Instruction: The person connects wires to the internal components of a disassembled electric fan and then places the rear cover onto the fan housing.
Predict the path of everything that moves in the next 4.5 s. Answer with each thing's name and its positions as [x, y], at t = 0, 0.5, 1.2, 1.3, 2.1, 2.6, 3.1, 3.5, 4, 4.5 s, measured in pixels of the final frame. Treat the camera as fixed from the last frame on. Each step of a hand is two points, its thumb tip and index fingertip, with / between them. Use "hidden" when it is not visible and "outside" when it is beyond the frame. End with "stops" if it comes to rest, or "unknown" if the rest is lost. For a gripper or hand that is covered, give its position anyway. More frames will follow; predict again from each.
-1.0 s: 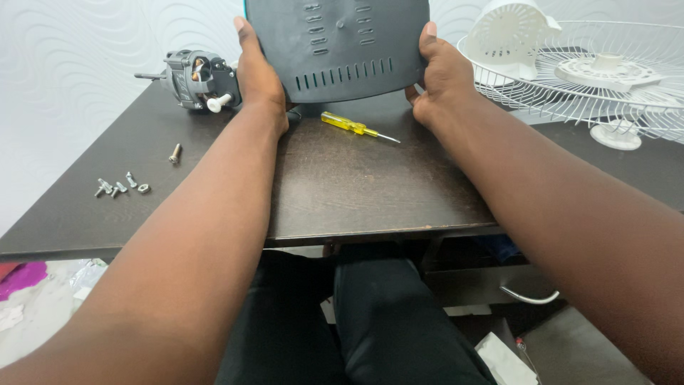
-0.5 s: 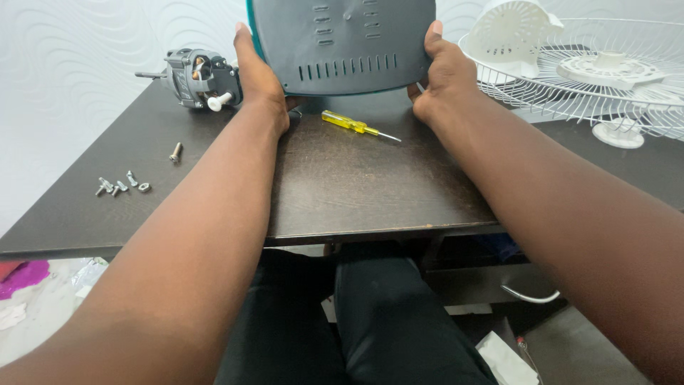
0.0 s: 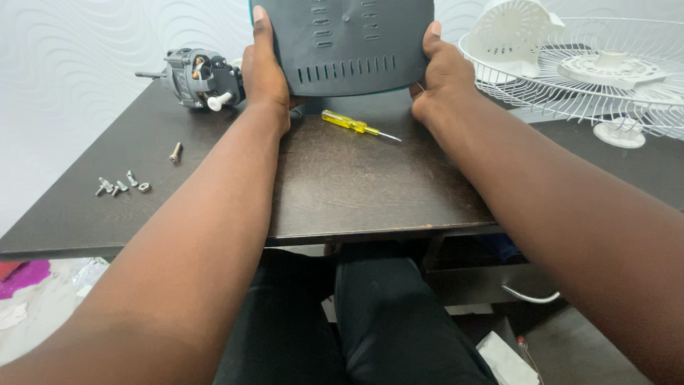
dark gray vented fan base cover: [345, 18] [344, 21] [329, 17] [328, 14] [330, 20] [337, 25] [337, 32] stops
left hand: [254, 13]/[286, 34] [255, 12]/[279, 47] [238, 11]/[274, 41] [236, 13]/[272, 40] [240, 20]/[274, 40] [255, 26]/[265, 37] [268, 49]/[256, 42] [265, 72]/[247, 65] [184, 104]/[173, 92] [84, 161]/[83, 154]
right hand: [434, 24]/[422, 37] [426, 31]/[416, 44] [407, 32]/[396, 39] [406, 29]/[394, 42] [415, 16]/[389, 40] [414, 30]/[389, 45] [415, 31]/[391, 45] [414, 32]/[391, 46] stops

